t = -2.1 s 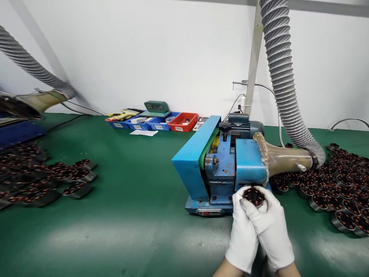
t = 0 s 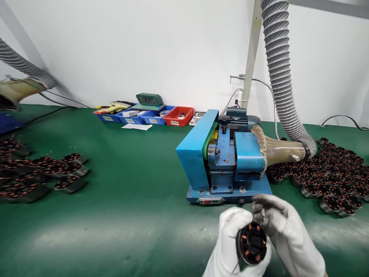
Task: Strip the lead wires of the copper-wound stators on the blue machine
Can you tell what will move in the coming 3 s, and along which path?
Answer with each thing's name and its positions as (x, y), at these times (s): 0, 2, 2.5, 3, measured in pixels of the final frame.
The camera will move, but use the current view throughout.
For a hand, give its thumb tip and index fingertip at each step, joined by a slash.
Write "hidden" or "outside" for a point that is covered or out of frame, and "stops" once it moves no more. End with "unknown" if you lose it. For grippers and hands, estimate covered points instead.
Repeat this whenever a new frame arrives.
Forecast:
copper-wound stator: (252, 243) (249, 182) (253, 220) (256, 233)
right hand: (264, 209)/(259, 200) (245, 184)/(248, 178) (253, 217)/(254, 211) (259, 204)/(259, 202)

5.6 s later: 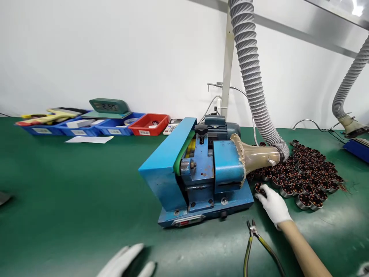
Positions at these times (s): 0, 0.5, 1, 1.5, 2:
copper-wound stator: (261, 189) (254, 273) outside outside (234, 213)
right hand: (259, 197)/(258, 194) outside/(265, 266) (265, 243)/(264, 249) (256, 222)/(255, 218) (222, 223)/(229, 203)

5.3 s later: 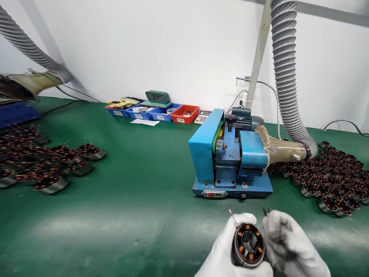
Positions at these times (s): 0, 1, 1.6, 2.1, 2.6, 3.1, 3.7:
copper-wound stator: (248, 245) (254, 246) (252, 182) (253, 177) (250, 182) (252, 179) (250, 219)
left hand: (268, 270)/(257, 228) (262, 248)/(247, 220) (260, 184)/(245, 177) (262, 177)/(248, 175) (252, 178)/(243, 178) (261, 175)/(246, 173) (256, 222)/(250, 204)
right hand: (281, 229)/(277, 236) (285, 201)/(279, 202) (247, 183)/(252, 176) (249, 179)/(251, 175) (245, 185)/(250, 179) (248, 176)/(250, 173) (275, 198)/(273, 202)

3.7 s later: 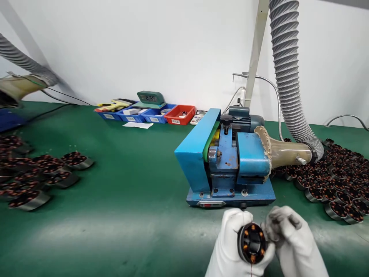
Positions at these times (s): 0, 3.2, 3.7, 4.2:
copper-wound stator: hidden (316, 204) (259, 260) outside
right hand: (282, 218)/(279, 221) (309, 202)/(310, 206) unknown

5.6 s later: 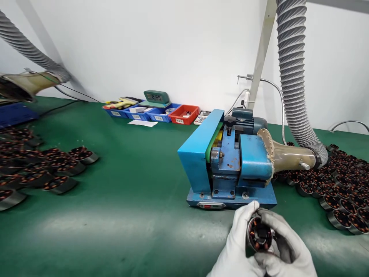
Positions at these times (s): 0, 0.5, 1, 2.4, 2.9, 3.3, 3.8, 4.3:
copper-wound stator: (259, 234) (261, 248) (264, 268) (254, 205) (253, 193) (255, 197) (246, 248) (259, 263)
right hand: (262, 253)/(262, 224) (289, 239)/(277, 229) (280, 245)/(272, 235) (247, 211)/(253, 198) (247, 199)/(252, 188) (248, 208)/(253, 196) (285, 214)/(280, 220) (295, 207)/(291, 203)

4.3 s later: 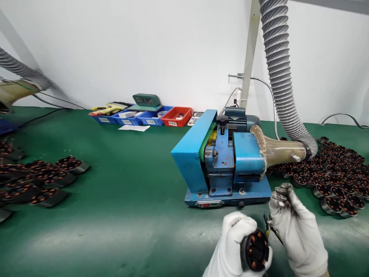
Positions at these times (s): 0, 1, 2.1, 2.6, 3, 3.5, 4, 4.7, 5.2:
copper-wound stator: (255, 251) (251, 190) (157, 267) hidden hidden hidden hidden hidden hidden
copper-wound stator: hidden hidden hidden (298, 184) (284, 233) (254, 263) (259, 275) (252, 202) (253, 188)
left hand: (259, 252)/(254, 224) (253, 195)/(246, 186) (164, 259)/(159, 246) unknown
right hand: (286, 196)/(283, 194) (244, 198)/(250, 188) outside/(223, 253) (293, 183)/(300, 177) (290, 249)/(288, 239) (270, 259)/(260, 238) (276, 234)/(269, 223) (241, 212)/(248, 194) (245, 190)/(248, 183)

